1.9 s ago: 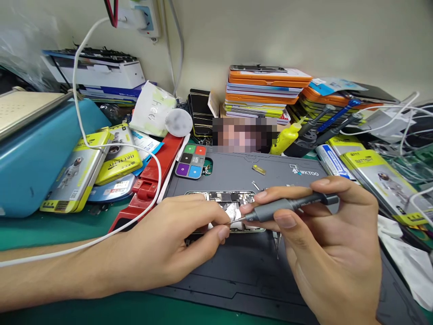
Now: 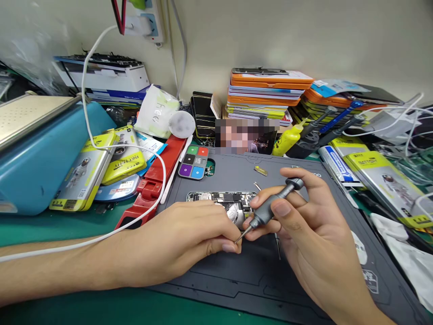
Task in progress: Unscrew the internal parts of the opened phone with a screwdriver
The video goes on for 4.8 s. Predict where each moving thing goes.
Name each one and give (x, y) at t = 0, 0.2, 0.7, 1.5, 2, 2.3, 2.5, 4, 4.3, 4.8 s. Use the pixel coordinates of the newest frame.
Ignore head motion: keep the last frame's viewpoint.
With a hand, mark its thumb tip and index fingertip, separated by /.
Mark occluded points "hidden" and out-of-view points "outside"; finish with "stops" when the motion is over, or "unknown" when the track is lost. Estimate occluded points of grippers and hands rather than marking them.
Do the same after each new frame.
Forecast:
gray precision screwdriver: (271, 206) (270, 206) (269, 207) (275, 198) (273, 199) (273, 199) (273, 199) (284, 193) (279, 206) (277, 207)
left hand: (237, 249)/(233, 255) (239, 248)/(233, 256) (238, 250)/(234, 259) (234, 268)/(222, 275) (233, 263)/(220, 274) (231, 263)/(218, 274) (232, 263)/(219, 273) (234, 247)/(229, 257) (233, 244)/(244, 249) (233, 242)/(244, 249)
right hand: (273, 194)/(282, 172) (272, 195)/(283, 173) (271, 195)/(279, 172) (262, 205)/(272, 172) (262, 209)/(272, 174) (262, 209)/(272, 174) (263, 210)/(272, 175) (281, 198)/(296, 158) (288, 207)/(295, 163) (286, 207)/(294, 167)

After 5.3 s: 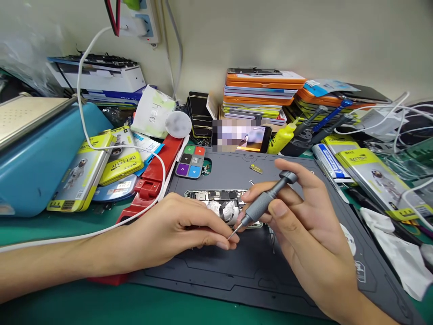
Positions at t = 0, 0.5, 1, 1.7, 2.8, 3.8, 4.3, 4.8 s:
gray precision screwdriver: (264, 202) (262, 202) (272, 195) (264, 200) (274, 208) (261, 221) (262, 218) (262, 217)
left hand: (227, 240)/(240, 245) (226, 242)/(241, 246) (229, 241)/(240, 249) (231, 246)/(232, 261) (228, 225)/(210, 249) (226, 129)/(229, 124) (229, 146)/(226, 145) (227, 149)/(216, 160)
right hand: (274, 198)/(276, 164) (272, 196)/(273, 163) (284, 186)/(284, 153) (263, 209)/(270, 174) (269, 207)/(254, 182) (257, 220)/(241, 193) (256, 219)/(243, 190) (257, 217)/(245, 191)

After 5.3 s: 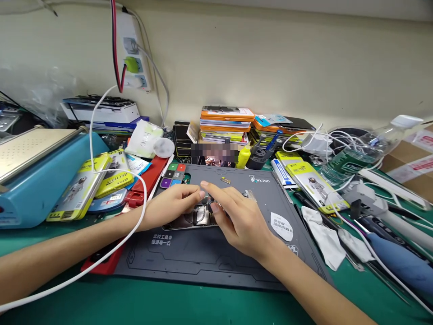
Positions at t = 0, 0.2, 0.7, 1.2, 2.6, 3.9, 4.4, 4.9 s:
gray precision screwdriver: (214, 201) (214, 199) (213, 199) (224, 192) (225, 187) stops
left hand: (208, 192)/(190, 206) (208, 190)/(196, 205) (208, 198)/(201, 207) (206, 213)/(205, 218) (203, 206)/(208, 209) stops
right hand: (216, 204)/(201, 186) (219, 202)/(203, 186) (214, 204)/(204, 184) (223, 202)/(225, 171) (228, 186)/(233, 167) (225, 183)/(231, 167) stops

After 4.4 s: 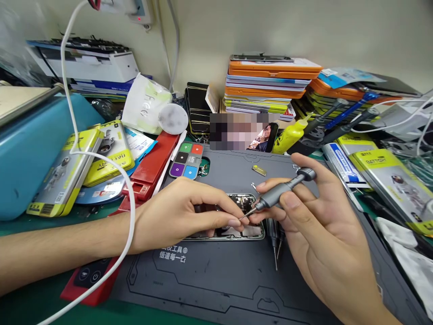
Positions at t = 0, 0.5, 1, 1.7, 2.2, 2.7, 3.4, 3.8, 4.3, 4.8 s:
gray precision screwdriver: (279, 192) (278, 193) (278, 193) (276, 194) (287, 195) (277, 212) (268, 215) (269, 215) (276, 209) (303, 187)
left hand: (239, 220)/(245, 228) (240, 222)/(245, 229) (240, 221)/(247, 229) (242, 229)/(251, 234) (238, 221)/(243, 229) (234, 214)/(237, 221) (232, 216)/(238, 224) (235, 222)/(239, 217) (215, 236)/(235, 219) (224, 259)/(221, 212)
right hand: (283, 188)/(293, 157) (282, 188)/(292, 160) (280, 184)/(290, 158) (281, 187)/(287, 159) (292, 191)/(301, 154) (269, 221)/(277, 183) (288, 229)/(278, 177) (283, 219)/(275, 180) (273, 215)/(279, 180) (315, 179)/(325, 148)

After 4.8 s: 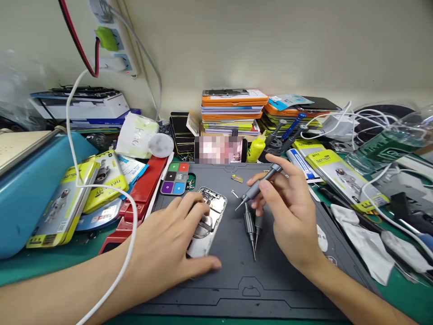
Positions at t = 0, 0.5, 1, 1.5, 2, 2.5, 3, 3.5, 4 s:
gray precision screwdriver: (258, 187) (255, 190) (238, 215) (236, 216) (222, 222) (207, 236) (216, 226) (231, 217) (227, 221)
opened phone with exposed internals: (205, 224) (218, 222) (223, 216) (223, 213) (218, 206) stops
left hand: (213, 258)/(207, 219) (219, 265)/(215, 233) (216, 254)/(213, 236) (220, 260)/(215, 232) (199, 226)/(216, 220) (203, 215)/(212, 219) (201, 239)/(207, 236) (205, 235)/(204, 241) (196, 201)/(184, 232)
right hand: (262, 180)/(267, 157) (257, 188)/(263, 160) (238, 225)/(241, 184) (238, 225)/(239, 184) (223, 234)/(222, 196) (218, 240)/(197, 228) (220, 242)/(210, 205) (229, 231)/(234, 190) (229, 235)/(223, 199)

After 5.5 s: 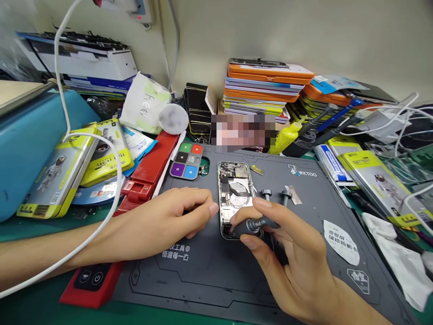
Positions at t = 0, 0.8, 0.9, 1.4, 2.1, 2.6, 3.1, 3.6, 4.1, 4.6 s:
gray precision screwdriver: (252, 226) (243, 234) (243, 232) (255, 219) (268, 210) (263, 217) (263, 216) (258, 223) (258, 224) (275, 212)
left hand: (222, 203)/(194, 228) (219, 204)/(194, 228) (219, 206)/(194, 228) (223, 218)/(207, 230) (219, 231)/(220, 243) (225, 225)/(218, 237) (225, 225)/(218, 237) (225, 224)/(216, 237) (219, 223)/(216, 236) (221, 223)/(217, 234)
right hand: (248, 237)/(256, 200) (251, 246)/(233, 217) (258, 245)/(237, 214) (248, 229)/(261, 188) (260, 222)/(276, 180) (255, 229)/(262, 192) (257, 228)/(263, 192) (250, 235)/(254, 199) (261, 239)/(257, 201) (270, 218)/(281, 175)

